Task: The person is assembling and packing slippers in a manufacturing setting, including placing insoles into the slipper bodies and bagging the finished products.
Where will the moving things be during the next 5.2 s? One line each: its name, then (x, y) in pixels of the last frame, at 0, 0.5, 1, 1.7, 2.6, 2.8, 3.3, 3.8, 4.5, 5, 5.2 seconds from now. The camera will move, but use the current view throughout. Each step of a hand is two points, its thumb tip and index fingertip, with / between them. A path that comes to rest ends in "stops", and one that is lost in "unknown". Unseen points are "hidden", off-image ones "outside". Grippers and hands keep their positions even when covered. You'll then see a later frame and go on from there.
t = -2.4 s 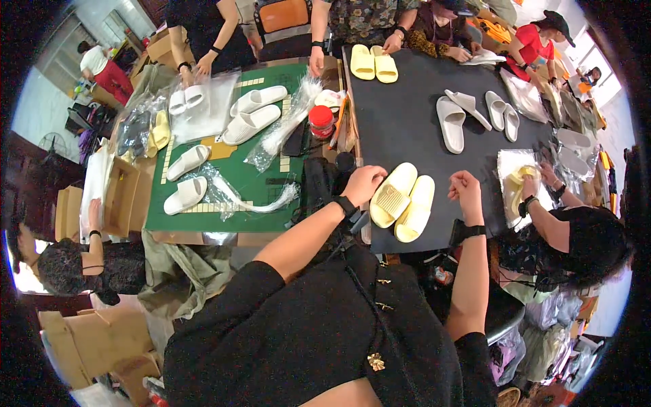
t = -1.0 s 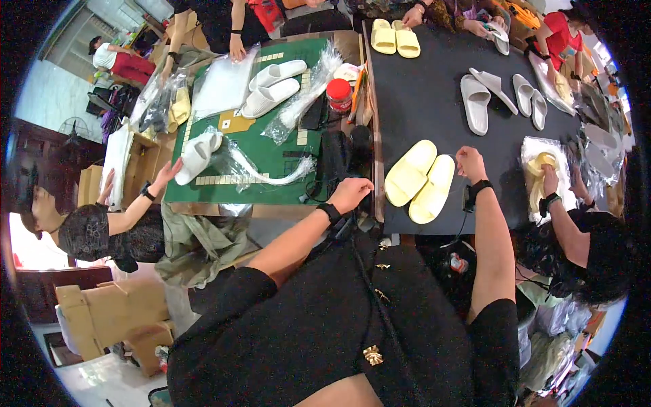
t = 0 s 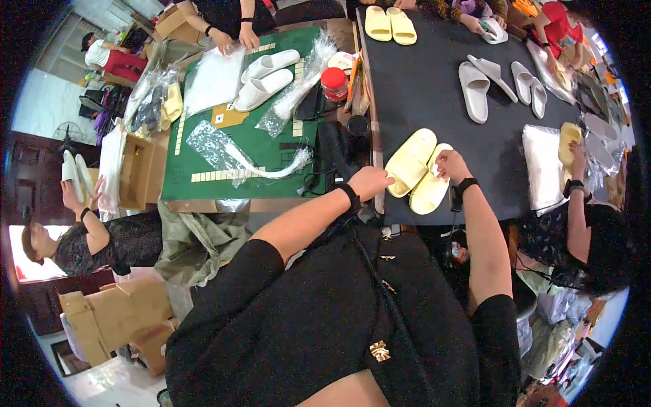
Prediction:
left hand: (383, 183)/(388, 182) (391, 188)/(392, 188) (400, 193)/(404, 189) (397, 210)/(396, 207) (411, 184)/(409, 184) (412, 188)/(412, 185) (411, 191)/(412, 188) stops
right hand: (438, 160)/(438, 163) (435, 166)/(436, 168) (435, 169)/(435, 171) (426, 175)/(427, 174) (426, 195)/(426, 195) (425, 192)/(426, 191) (420, 191)/(421, 190) (423, 191)/(425, 190) (418, 193)/(418, 194) stops

